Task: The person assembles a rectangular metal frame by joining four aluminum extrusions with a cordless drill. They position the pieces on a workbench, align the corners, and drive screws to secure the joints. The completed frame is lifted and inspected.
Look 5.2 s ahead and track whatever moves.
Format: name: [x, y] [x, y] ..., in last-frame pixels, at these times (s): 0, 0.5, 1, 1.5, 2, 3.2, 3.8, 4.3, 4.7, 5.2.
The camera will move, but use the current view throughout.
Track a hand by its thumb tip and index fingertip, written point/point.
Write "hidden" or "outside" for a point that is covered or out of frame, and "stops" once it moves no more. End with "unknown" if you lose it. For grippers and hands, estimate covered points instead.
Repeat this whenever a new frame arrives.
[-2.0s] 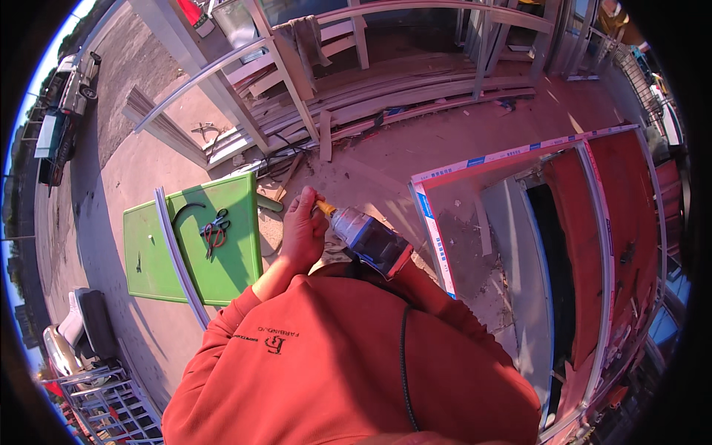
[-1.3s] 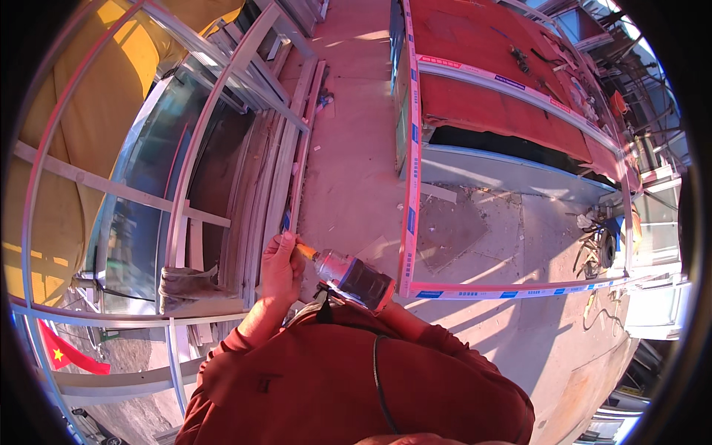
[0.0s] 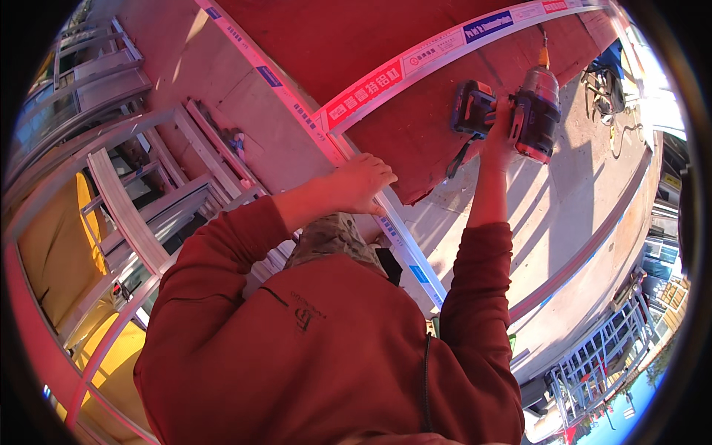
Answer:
cordless drill: [523, 113] [507, 93] [501, 94] [501, 94] [501, 94] [501, 94] [501, 94] [498, 88] [555, 198] [520, 427]
rectangular aluminum frame: [462, 40] [442, 35] [454, 29] [449, 35] [447, 36] [584, 165] [549, 114] [496, 26] stops
small metal screw: [544, 32] [526, 17] [521, 19] [521, 19] hidden hidden hidden [506, 4] [589, 111] [551, 435]
left hand: [379, 202]/[394, 174] [345, 187]/[360, 176] [342, 172]/[351, 164] [349, 170]/[354, 164] [336, 161]/[342, 153] [435, 294]/[452, 290] [455, 295]/[470, 289] [465, 112]/[452, 83] [520, 182]/[525, 174] [506, 370]/[531, 370]
right hand: [496, 98]/[493, 101] [483, 88]/[488, 91] [372, 218]/[383, 190] [380, 214]/[386, 190] [375, 205]/[379, 194] [470, 336]/[472, 337] [457, 325]/[446, 329] [477, 306]/[467, 313] [497, 294]/[511, 285] [517, 403]/[527, 408]

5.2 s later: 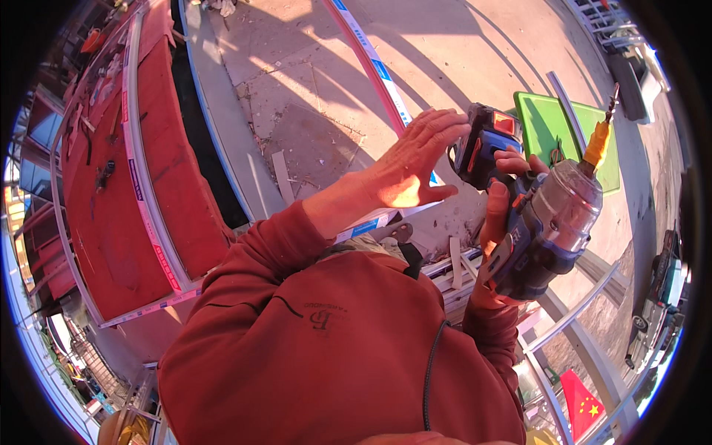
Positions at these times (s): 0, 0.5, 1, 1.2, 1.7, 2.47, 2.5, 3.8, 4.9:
cordless drill: [540, 217] [504, 275] [489, 263] [488, 253] [471, 234] [462, 213] [461, 213] [483, 202] [411, 221]
rectangular aluminum frame: [133, 167] [140, 101] [140, 102] [136, 119] [135, 135] [143, 153] [144, 155] [136, 166] [136, 166]
small metal screw: [616, 91] [527, 204] [494, 190] [478, 179] [441, 172] hidden hidden hidden hidden
left hand: [451, 180]/[461, 126] [421, 215]/[429, 175] [421, 209]/[430, 186] [423, 210]/[432, 180] [425, 209]/[431, 190] [427, 207]/[440, 187] [427, 206]/[440, 188] [390, 190]/[382, 168] [196, 255]/[194, 253]
right hand: [500, 185]/[529, 157] [469, 274]/[480, 262] [457, 269]/[463, 250] [463, 273]/[467, 256] [466, 267]/[469, 264] [465, 249]/[472, 232] [465, 249]/[471, 231] [494, 222]/[495, 204] [416, 251]/[421, 237]

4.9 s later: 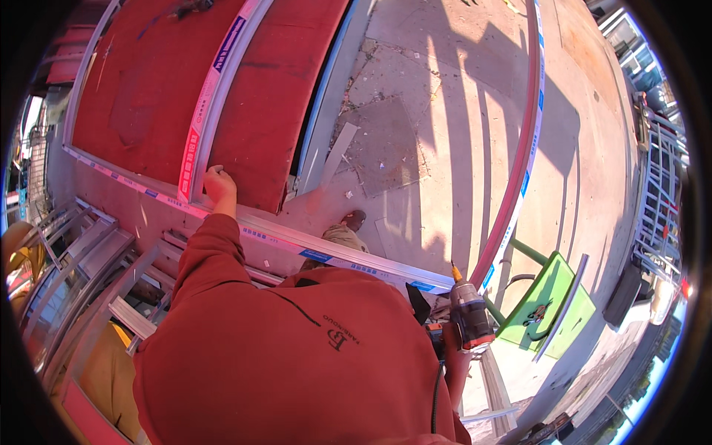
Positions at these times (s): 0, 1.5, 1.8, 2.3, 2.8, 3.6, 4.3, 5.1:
cordless drill: [467, 315] [549, 375] [565, 365] [575, 327] [516, 263] [458, 228] [488, 267] [488, 267]
rectangular aluminum frame: [230, 47] [230, 47] [230, 47] [230, 47] [230, 47] [449, 252] [466, 261] [463, 240]
small metal screw: hidden [516, 299] [520, 291] [480, 248] [455, 224] hidden hidden hidden
left hand: [222, 171]/[221, 167] [517, 291]/[518, 288] [521, 282]/[521, 283] [519, 284]/[517, 283] [459, 244]/[452, 240] [439, 288]/[432, 275] [457, 276]/[454, 275] [457, 304]/[450, 291]
right hand: [443, 328]/[451, 319] [488, 351]/[502, 341] [496, 336]/[505, 321] [518, 311]/[513, 301] [460, 266]/[459, 252] [432, 190]/[434, 184] [424, 232]/[421, 225] [490, 228]/[473, 226]

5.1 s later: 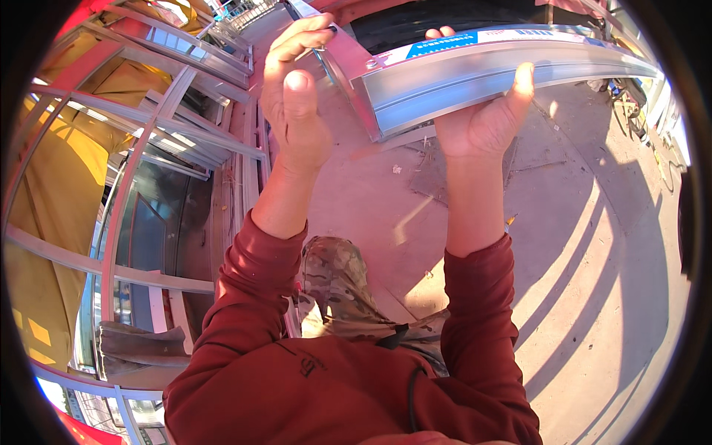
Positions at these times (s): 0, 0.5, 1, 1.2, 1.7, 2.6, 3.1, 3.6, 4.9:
cordless drill: [508, 226] [508, 226] [508, 226] [508, 226] [480, 217] [458, 210] [385, 208] [386, 207] [407, 192]
rectangular aluminum frame: [456, 72] [449, 69] [452, 73] [446, 71] [346, 72] [243, 62] [141, 41] [131, 46] [361, 72]
small metal screw: hidden hidden hidden hidden hidden [464, 159] [312, 123] [303, 145] [363, 144]
left hand: [305, 76]/[330, 45] [345, 71]/[367, 55] [416, 153]/[334, 38] [431, 128]/[323, 55] [414, 110]/[305, 51] [385, 108]/[274, 59] [381, 116]/[311, 51] [369, 112]/[321, 51] [378, 148]/[306, 62]
right hand: [524, 67]/[480, 33] [516, 67]/[479, 31] [513, 68]/[478, 37] [511, 70]/[474, 39] [520, 191]/[517, 166] [444, 216]/[451, 211] [368, 221]/[365, 193] [381, 211]/[372, 177] [383, 210]/[378, 188]

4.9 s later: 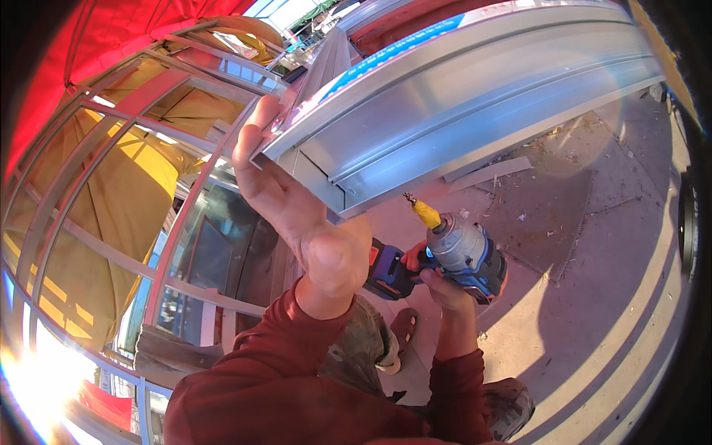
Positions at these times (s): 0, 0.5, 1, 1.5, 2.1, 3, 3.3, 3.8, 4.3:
cordless drill: [454, 256] [490, 377] outside hidden hidden hidden hidden hidden hidden
left hand: [309, 240]/[241, 128] [323, 119]/[317, 133] [409, 129]/[405, 138] [611, 114]/[616, 82] unknown
right hand: [421, 275]/[421, 247] [496, 366]/[496, 351] outside unknown

